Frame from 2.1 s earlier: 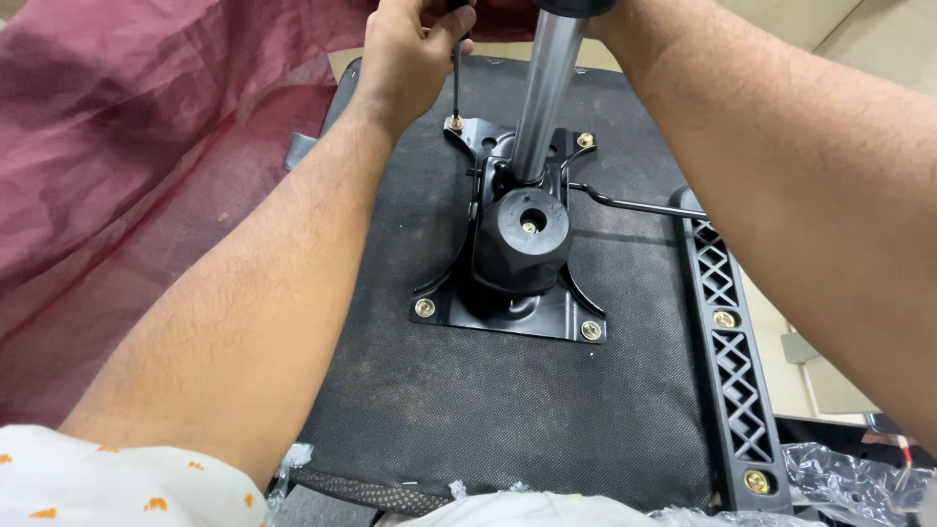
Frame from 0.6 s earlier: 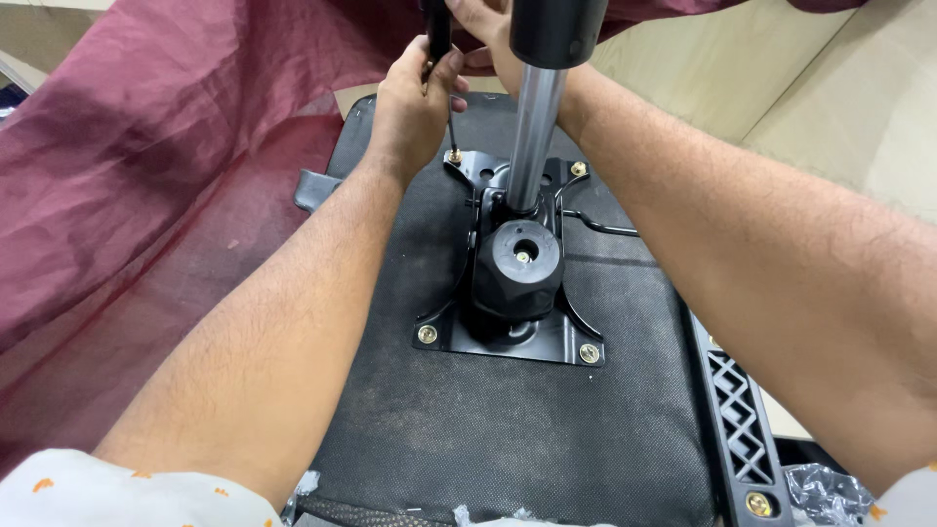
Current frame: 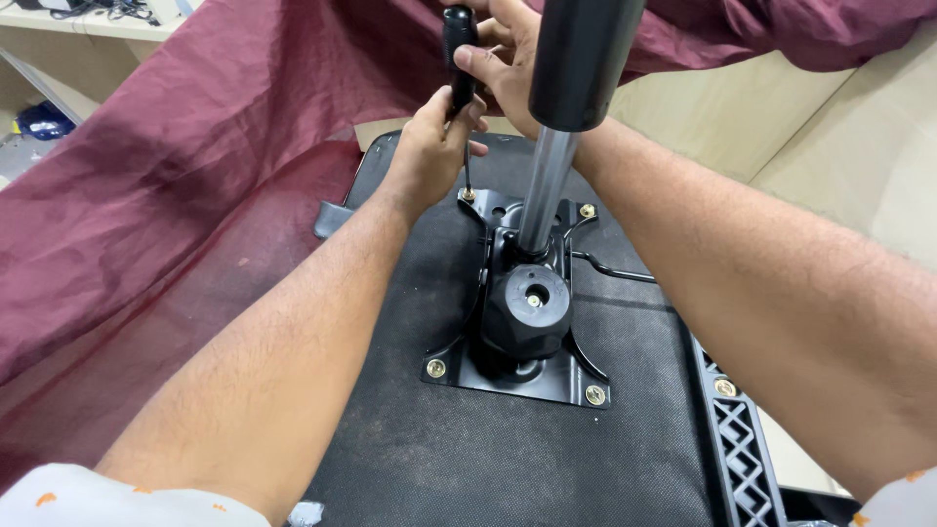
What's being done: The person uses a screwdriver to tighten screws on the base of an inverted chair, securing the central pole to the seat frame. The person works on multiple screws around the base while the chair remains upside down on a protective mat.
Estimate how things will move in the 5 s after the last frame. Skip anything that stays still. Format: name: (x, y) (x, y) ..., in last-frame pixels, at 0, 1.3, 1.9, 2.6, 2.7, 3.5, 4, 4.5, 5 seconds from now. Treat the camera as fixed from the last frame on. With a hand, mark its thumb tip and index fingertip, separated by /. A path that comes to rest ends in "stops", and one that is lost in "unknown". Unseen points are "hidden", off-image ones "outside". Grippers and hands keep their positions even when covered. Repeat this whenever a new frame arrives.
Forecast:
left hand: (477, 105)/(481, 99) (481, 112)/(473, 98) (481, 106)/(474, 97) (481, 118)/(476, 104) (484, 117)/(479, 106) (490, 120)/(480, 108) (482, 128)/(472, 109) (478, 119)/(474, 109) (478, 118)/(470, 106)
right hand: (452, 58)/(453, 6) (454, 51)/(474, 38) (454, 48)/(463, 38) (452, 47)/(471, 54) (452, 53)/(476, 62) (459, 57)/(494, 64) (455, 57)/(477, 53) (453, 54)/(454, 54) (456, 59)/(458, 47)

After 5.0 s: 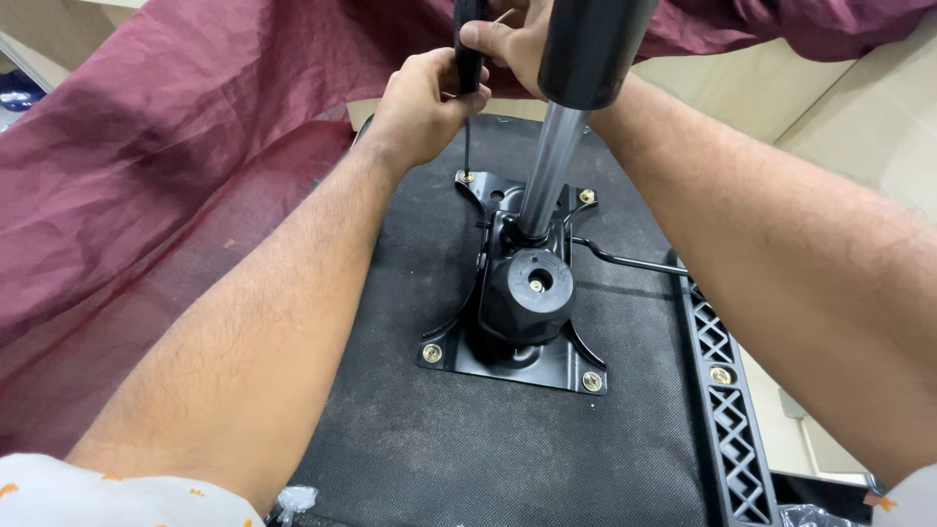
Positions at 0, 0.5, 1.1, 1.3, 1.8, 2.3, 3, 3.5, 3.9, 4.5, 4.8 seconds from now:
black-handled screwdriver: (468, 72) (461, 73) (467, 74) (464, 75) (470, 70) (474, 67) (478, 44) (480, 34) (479, 30) (475, 62) (478, 64)
left hand: (489, 91)/(481, 77) (489, 92)/(477, 88) (486, 95)/(478, 93) (493, 84)/(478, 80) (495, 82)/(491, 87) (501, 78)/(500, 81) (504, 17)/(486, 30) (523, 13)/(528, 26) (505, 5)/(488, 3) (501, 11)/(511, 36) (517, 8)/(525, 23)
right hand: (468, 24)/(471, 12) (449, 36)/(444, 14) (461, 39)/(455, 17) (460, 41)/(472, 16) (472, 29)/(476, 19) (467, 21)/(462, 1) (467, 16)/(473, 17) outside/(486, 15) outside/(476, 12) (489, 6)/(486, 38) (496, 3)/(484, 19)

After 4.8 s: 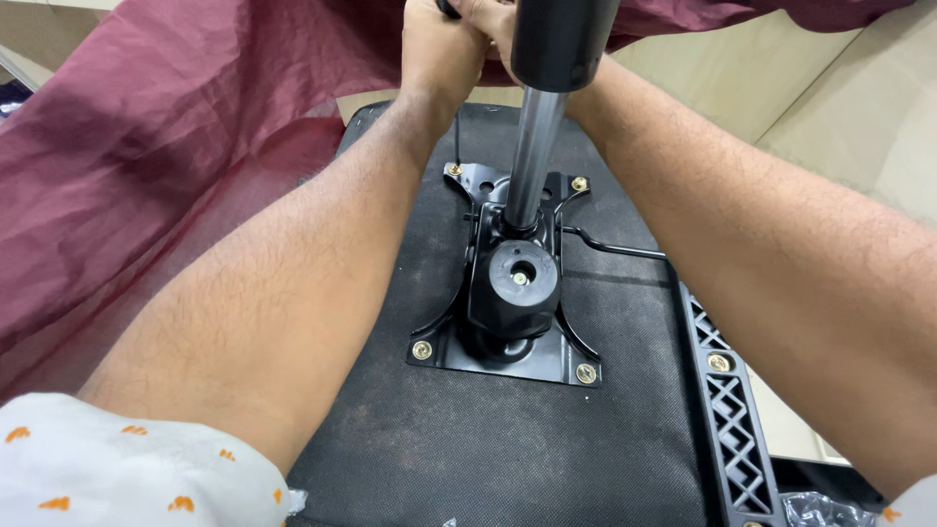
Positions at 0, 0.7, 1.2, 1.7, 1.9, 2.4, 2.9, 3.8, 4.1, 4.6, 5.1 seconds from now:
black-handled screwdriver: (454, 62) (617, 84) (624, 88) (626, 86) (627, 88) (633, 87) (627, 78) (640, 67) stops
left hand: (490, 3)/(499, 18) (663, 45)/(659, 53) (676, 51)/(675, 52) (686, 47)/(695, 42) (690, 54)/(681, 44) (651, 82)/(655, 52) (643, 93)/(640, 62) (627, 100)/(637, 96) (628, 98)/(636, 95) (628, 96)/(637, 90) (633, 89)/(647, 85)
right hand: outside/(456, 15) (675, 12)/(669, 52) (665, 11)/(658, 42) (653, 6)/(646, 21) (667, 8)/(658, 27) (662, 17)/(668, 18) (654, 20)/(640, 27) (620, 52)/outside (616, 54)/outside (624, 58)/outside (630, 58)/outside

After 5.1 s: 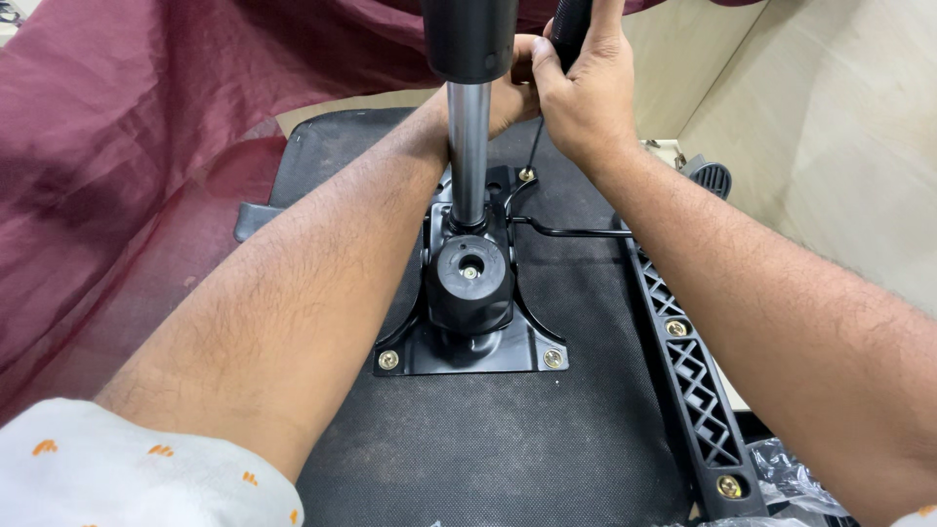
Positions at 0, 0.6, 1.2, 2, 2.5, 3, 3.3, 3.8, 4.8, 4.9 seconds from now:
black-handled screwdriver: (562, 59) (563, 50) (543, 63) (540, 70) (540, 70) (536, 72) (549, 71) stops
left hand: (555, 78)/(568, 73) (560, 85)/(563, 66) (562, 94)/(558, 90) (559, 99)/(558, 97) (558, 99)/(553, 94) (558, 93)/(553, 86) (560, 90)/(554, 78) (555, 90)/(554, 80) (563, 93)/(560, 84) (562, 95)/(560, 82)
right hand: (548, 48)/outside (553, 38)/outside (549, 15)/(545, 3) (538, 13)/(542, 1) (533, 9)/outside (522, 15)/(536, 15) (530, 18)/outside (525, 21)/outside (557, 2)/(543, 5) (543, 17)/(550, 13)

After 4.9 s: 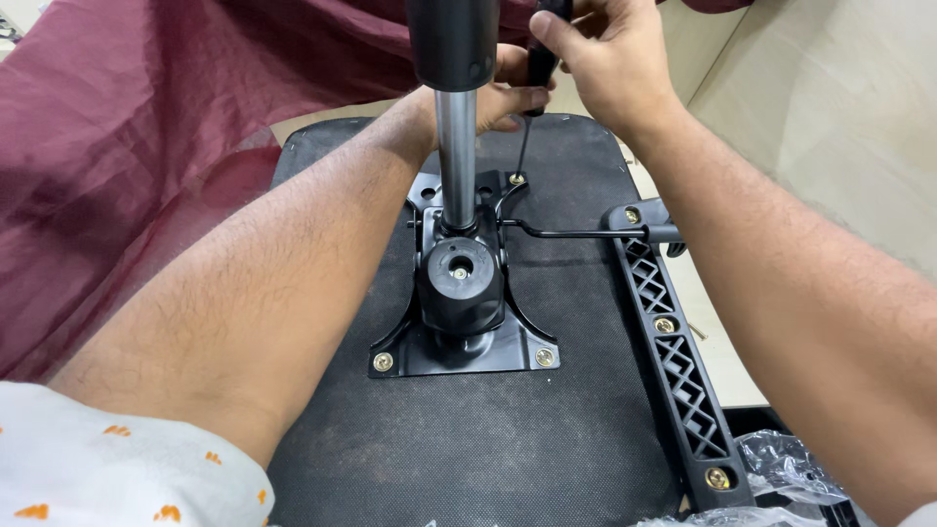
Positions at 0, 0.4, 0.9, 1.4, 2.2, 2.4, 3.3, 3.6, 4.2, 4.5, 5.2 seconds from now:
right hand: (532, 18)/(540, 13) (526, 27)/(541, 15) (523, 29)/(547, 19) (540, 11)/outside (534, 27)/(532, 16) (528, 30)/(548, 12) (528, 45)/(531, 8) (522, 44)/(532, 13) (527, 43)/(540, 17) (527, 39)/outside (536, 30)/(528, 23)

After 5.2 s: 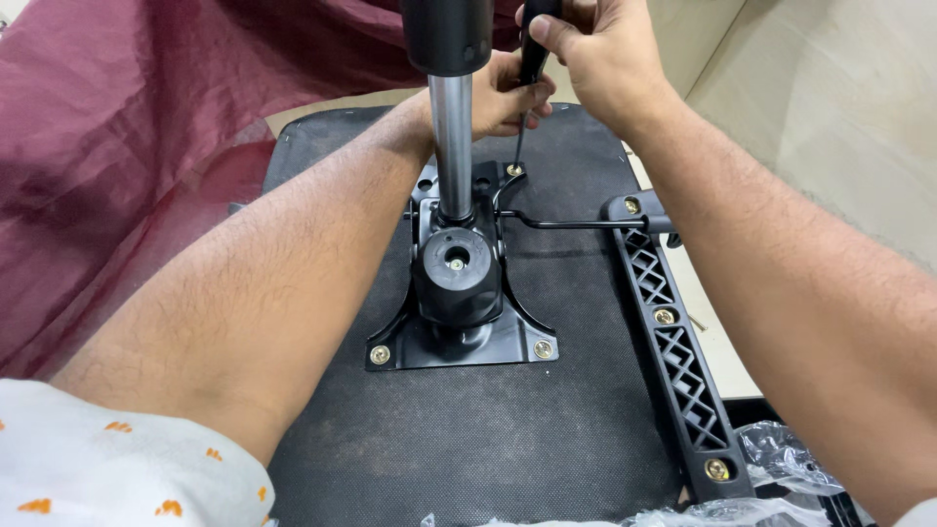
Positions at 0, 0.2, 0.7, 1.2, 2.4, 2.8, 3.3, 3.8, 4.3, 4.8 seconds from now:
black-handled screwdriver: (530, 67) (529, 68) (540, 68) (531, 85) (542, 72) (542, 85) (541, 70) (548, 82) (534, 73) (535, 91)
left hand: (550, 83)/(549, 85) (553, 79)/(551, 83) (560, 85)/(562, 75) (550, 93)/(551, 88) (552, 92)/(553, 93) (557, 96)/(559, 86) (555, 97)/(558, 99) (555, 99)/(557, 89) (552, 104)/(537, 99) (543, 112)/(548, 99)
right hand: (535, 22)/(527, 16) (531, 24)/(529, 20) (508, 19)/(516, 27) outside/(515, 25) (506, 11)/(516, 37) outside/(527, 28) outside/(508, 5) outside/(541, 17) outside/(498, 26) outside/(521, 21)

